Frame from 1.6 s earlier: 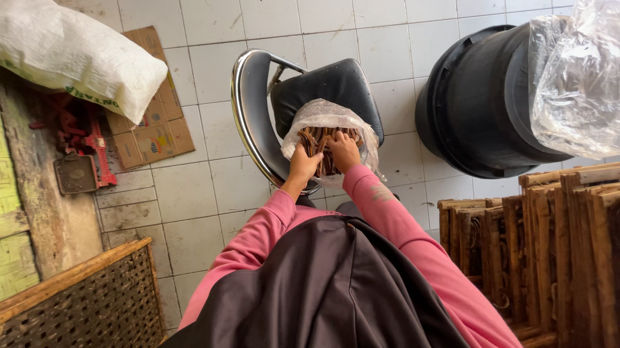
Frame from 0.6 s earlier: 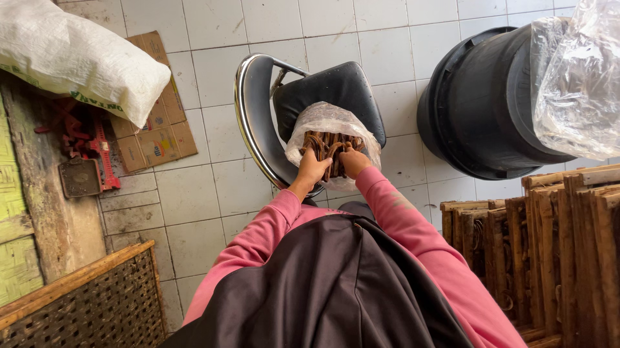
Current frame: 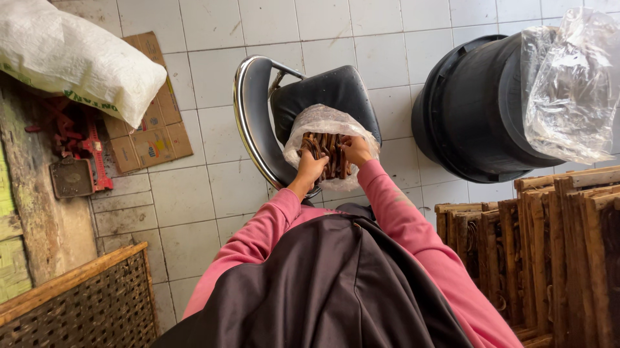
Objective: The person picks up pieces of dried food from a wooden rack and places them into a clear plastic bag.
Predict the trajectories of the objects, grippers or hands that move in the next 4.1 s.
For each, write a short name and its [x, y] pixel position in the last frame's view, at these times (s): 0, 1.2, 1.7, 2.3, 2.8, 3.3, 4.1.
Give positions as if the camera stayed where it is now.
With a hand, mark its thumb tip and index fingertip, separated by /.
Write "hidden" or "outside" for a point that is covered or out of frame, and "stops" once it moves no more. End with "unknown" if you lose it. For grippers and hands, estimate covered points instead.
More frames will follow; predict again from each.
left hand: [327, 158]/[318, 149] [332, 154]/[321, 143] [325, 149]/[313, 141] [326, 149]/[315, 140] [324, 152]/[314, 143] [325, 158]/[314, 145] [315, 157]/[304, 140]
right hand: [341, 144]/[341, 139] [336, 144]/[336, 144] [337, 140]/[339, 142] [338, 159]/[346, 160] [333, 155]/[327, 151] [332, 154]/[329, 149] [328, 160]/[315, 149]

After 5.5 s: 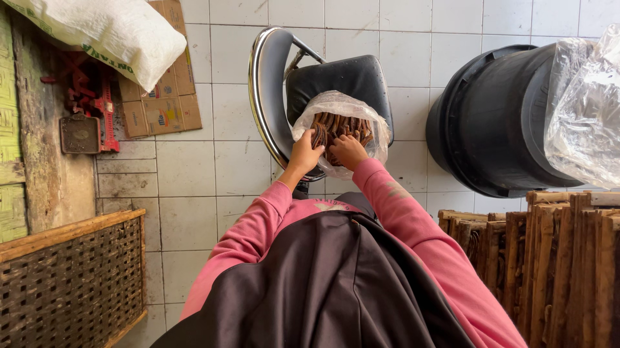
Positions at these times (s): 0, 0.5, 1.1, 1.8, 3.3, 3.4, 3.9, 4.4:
clear plastic bag of dried food: [340, 130] [340, 130] [340, 130] [340, 130] [340, 130] [340, 130] [342, 124] [349, 122]
left hand: [323, 146]/[314, 130] [326, 140]/[317, 125] [326, 137]/[316, 127] [328, 170]/[330, 144] [347, 135]/[350, 131] [348, 143]/[354, 136] [354, 154]/[371, 137] [355, 155]/[372, 135]
right hand: [338, 152]/[334, 151] [331, 133]/[330, 128] [339, 154]/[336, 154] [340, 128]/[346, 121] [362, 150]/[363, 143] [376, 149]/[390, 144] [396, 128]/[394, 131] [395, 127]/[395, 132]

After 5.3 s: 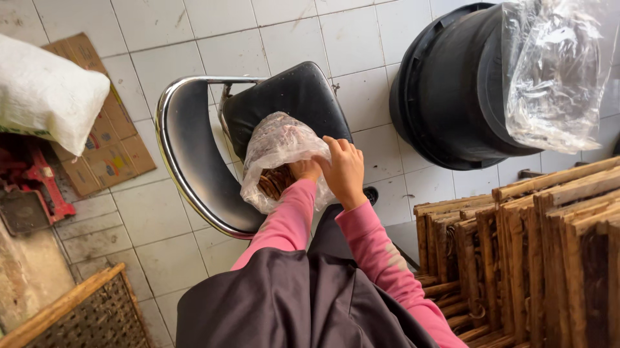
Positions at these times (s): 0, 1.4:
clear plastic bag of dried food: [284, 159] [283, 172]
bunch of brown dried food slices: [279, 180] [294, 172]
left hand: [315, 146]/[304, 139] [291, 176]/[284, 163]
right hand: [316, 156]/[325, 138] [303, 176]/[298, 171]

